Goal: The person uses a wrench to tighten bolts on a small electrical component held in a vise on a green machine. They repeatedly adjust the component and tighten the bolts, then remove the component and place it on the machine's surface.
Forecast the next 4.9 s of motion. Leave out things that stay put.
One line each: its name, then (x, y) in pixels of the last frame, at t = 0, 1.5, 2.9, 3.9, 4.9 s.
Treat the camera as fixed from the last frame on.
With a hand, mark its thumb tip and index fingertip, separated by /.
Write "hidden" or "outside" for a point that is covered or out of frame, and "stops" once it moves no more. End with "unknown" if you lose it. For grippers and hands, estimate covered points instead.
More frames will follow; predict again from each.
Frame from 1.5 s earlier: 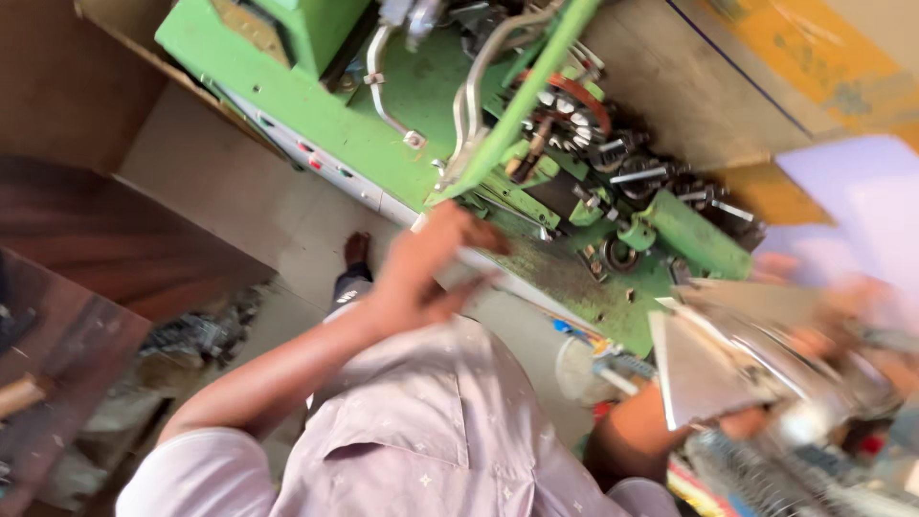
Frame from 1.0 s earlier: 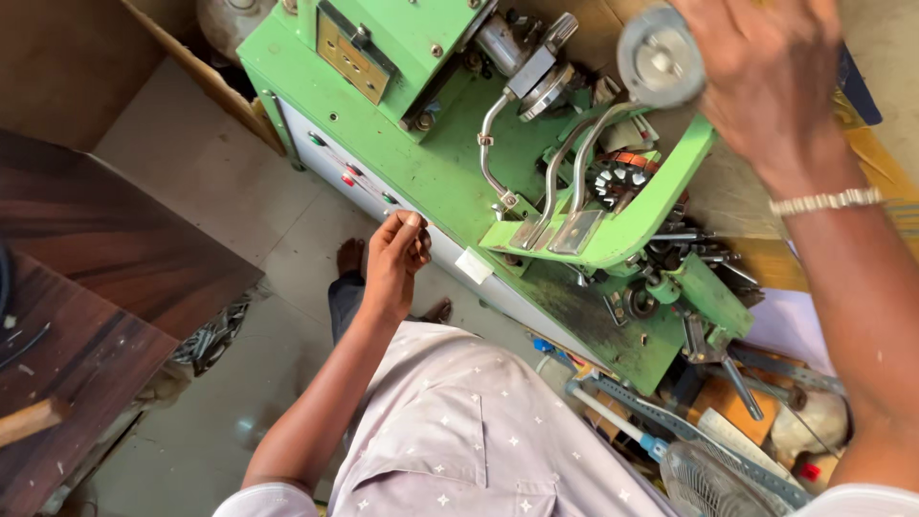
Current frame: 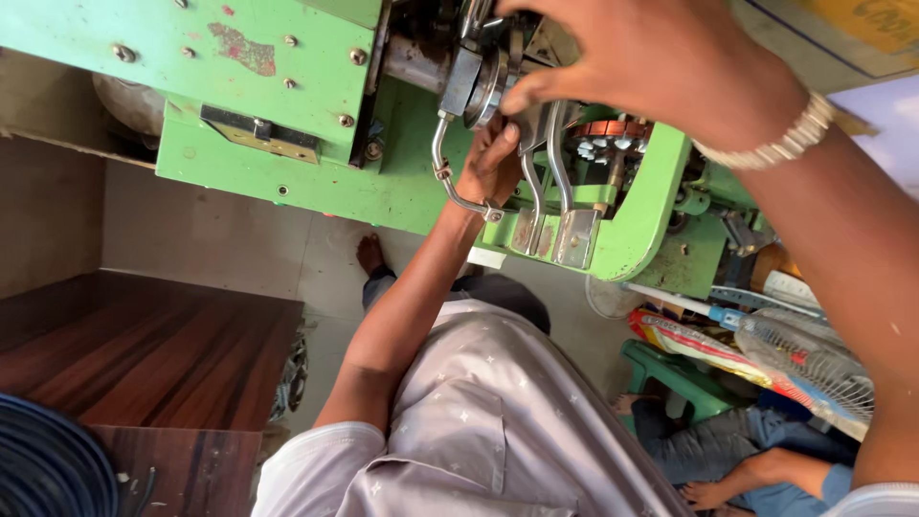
metal disc fixture with wing plates: (528, 75) (400, 111) (432, 93) (489, 111) (492, 119)
round red and white motor stator: (610, 139) (610, 139) (586, 125) (582, 149) (575, 151)
left hand: (506, 134)/(523, 98) (389, 103)/(405, 88) (515, 136)/(505, 123) (542, 151)/(529, 119) (518, 153)/(510, 130)

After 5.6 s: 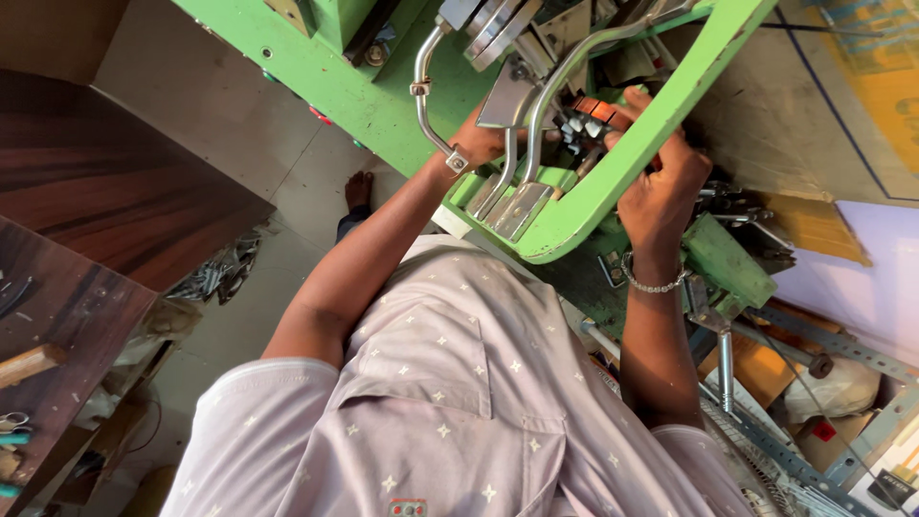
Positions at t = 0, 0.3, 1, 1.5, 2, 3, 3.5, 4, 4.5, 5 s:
metal disc fixture with wing plates: (517, 65) (521, 60) (500, 28) (496, 15) (492, 11) (497, 15) (491, 12) (493, 13) (486, 6) (510, 7)
round red and white motor stator: (600, 124) (596, 120) (625, 83) (650, 77) (650, 85) (658, 80) (663, 84) (681, 88) (660, 86) (699, 98)
left hand: (547, 144)/(547, 109) (547, 141)/(546, 130) (533, 95)/(531, 93) (551, 100)/(540, 94) (532, 84)/(532, 74) (551, 85)/(542, 90) (521, 79)/(535, 74) (523, 82)/(532, 77) (536, 81)/(519, 79) (551, 92)/(538, 90)
right hand: (618, 135)/(635, 97) (620, 128)/(632, 93) (626, 85)/(627, 69) (655, 89)/(663, 53) (635, 74)/(645, 57) (649, 75)/(663, 57) (633, 75)/(639, 57) (661, 81)/(666, 48) (695, 129)/(679, 69) (711, 101)/(714, 66)

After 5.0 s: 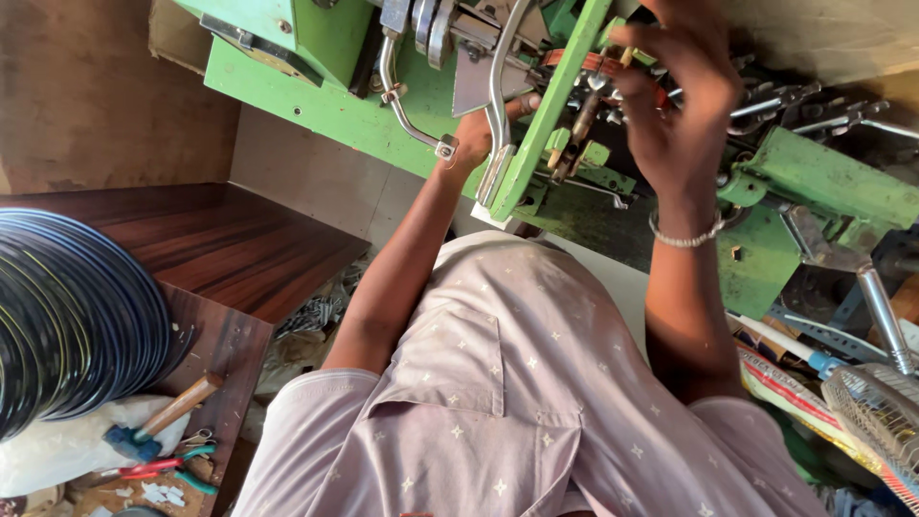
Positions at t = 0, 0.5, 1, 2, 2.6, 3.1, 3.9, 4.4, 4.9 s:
metal disc fixture with wing plates: (475, 52) (468, 55) (463, 55) (475, 50) (472, 50) (464, 65) (509, 44) (494, 43) (462, 35)
round red and white motor stator: (606, 79) (583, 74) (588, 78) (603, 85) (652, 90) stops
left hand: (533, 106)/(532, 106) (507, 107)/(519, 95) (523, 90)/(527, 109) (484, 91)/(488, 86) (441, 77)/(458, 61) (429, 100)/(454, 94) (459, 79)/(483, 59) (455, 70)/(479, 76) (451, 53)/(488, 42)
right hand: (619, 77)/(625, 40) (601, 88)/(600, 43) (630, 102)/(613, 51) (654, 123)/(649, 103) (672, 163)/(659, 152) outside/(899, 331) (709, 321)/(689, 330) (629, 361)/(625, 351) (748, 387)/(737, 371)

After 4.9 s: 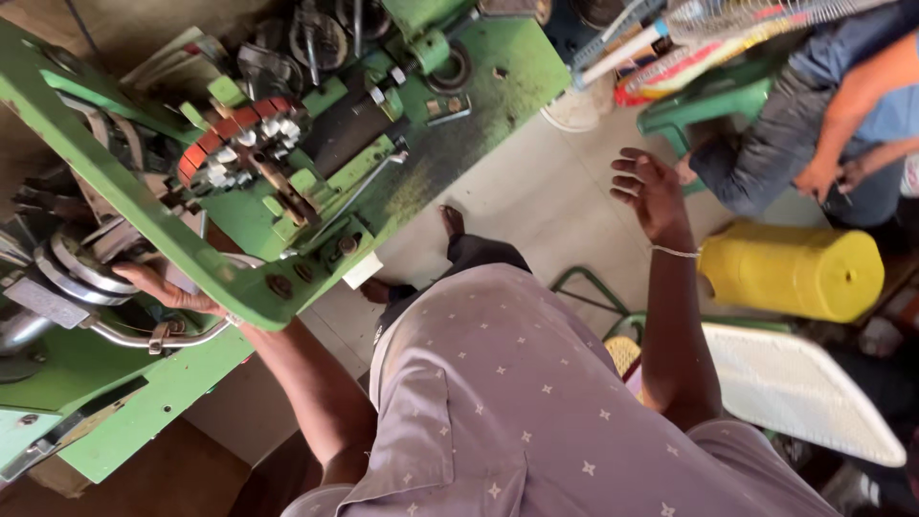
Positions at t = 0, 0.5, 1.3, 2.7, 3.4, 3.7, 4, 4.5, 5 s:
metal disc fixture with wing plates: (129, 244) (135, 208) (120, 176) (190, 190) (217, 265) (182, 300) (245, 343) (438, 187) (513, 122)
left hand: (138, 264)/(157, 220) (139, 233)/(156, 193) (108, 178)/(141, 138) (191, 211)/(191, 187) (203, 298)/(204, 259) (165, 327)/(182, 289) (215, 355)/(221, 322) (420, 198)/(421, 170) (378, 193)/(413, 175)
right hand: (644, 162)/(628, 157) outside (607, 186)/(604, 182) (547, 258)/(542, 262) (553, 258)/(548, 263) (553, 190)/(544, 190) (548, 150)/(535, 152) (510, 236)/(460, 198) (508, 147)/(501, 106)

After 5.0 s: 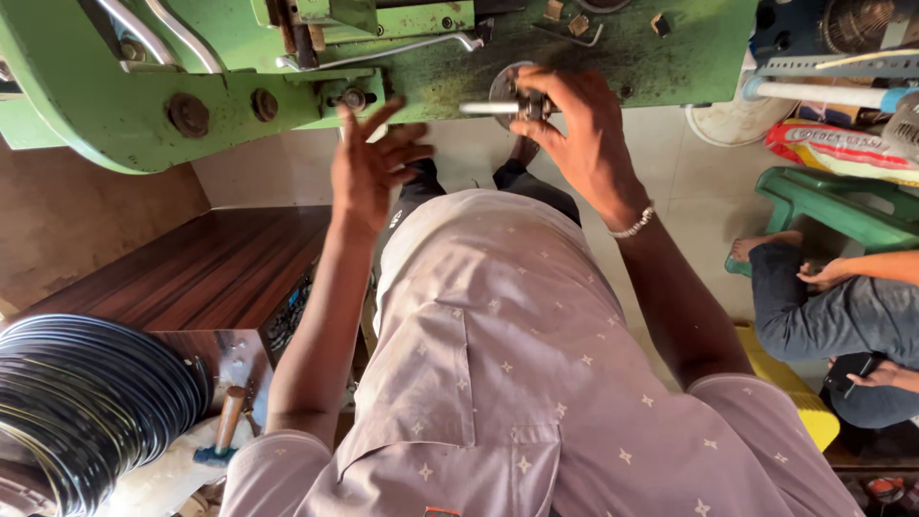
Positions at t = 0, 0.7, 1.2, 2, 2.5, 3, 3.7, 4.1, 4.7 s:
metal disc fixture with wing plates: (524, 103) (498, 83) (519, 72) (523, 82) (518, 81) (511, 88) (510, 88) (512, 93) (524, 90)
L-shaped hex key: (569, 37) (556, 32) (603, 24) (562, 112) (548, 89) (544, 100) (554, 95) (560, 95) (631, 116)
left hand: (345, 105)/(403, 100) (453, 100)/(447, 64) (529, 95)/(515, 18) (507, 131)/(542, 49) (504, 128)/(548, 64) (500, 131)/(540, 71) (498, 126)/(535, 75) (504, 127)/(542, 68) (522, 127)/(542, 58)
right hand: (509, 127)/(520, 77) (571, 48)/(577, 37) (624, 40)/(623, 35) (589, 104)/(581, 97) (585, 96)/(578, 90) (582, 99)/(570, 101) (571, 110)/(573, 136) (608, 97)/(613, 80) (644, 101)/(626, 115)

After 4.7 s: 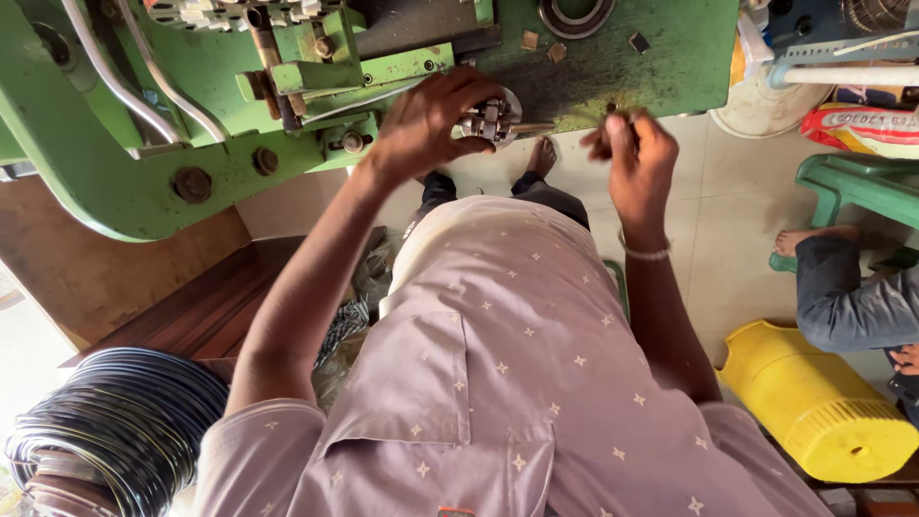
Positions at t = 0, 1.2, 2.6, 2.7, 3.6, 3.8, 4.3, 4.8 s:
metal disc fixture with wing plates: (491, 118) (486, 122) (477, 122) (474, 126) (482, 122) (480, 119) (474, 123) (463, 127)
L-shaped hex key: (603, 129) (548, 129) (598, 53) (601, 53) (631, 56) stops
left hand: (496, 151)/(505, 86) (499, 151)/(510, 95) (494, 137)/(498, 93) (492, 142)/(492, 97) (496, 144)/(477, 99) (502, 136)/(478, 99) (482, 144)/(473, 103) (467, 148)/(460, 103)
right hand: (608, 117)/(596, 131) (541, 133)/(533, 150) (627, 60)/(622, 46) (621, 68)/(622, 54) (505, 122)/(504, 137) (505, 126)/(502, 135) (563, 76)/(559, 81) (490, 109)/(490, 104)

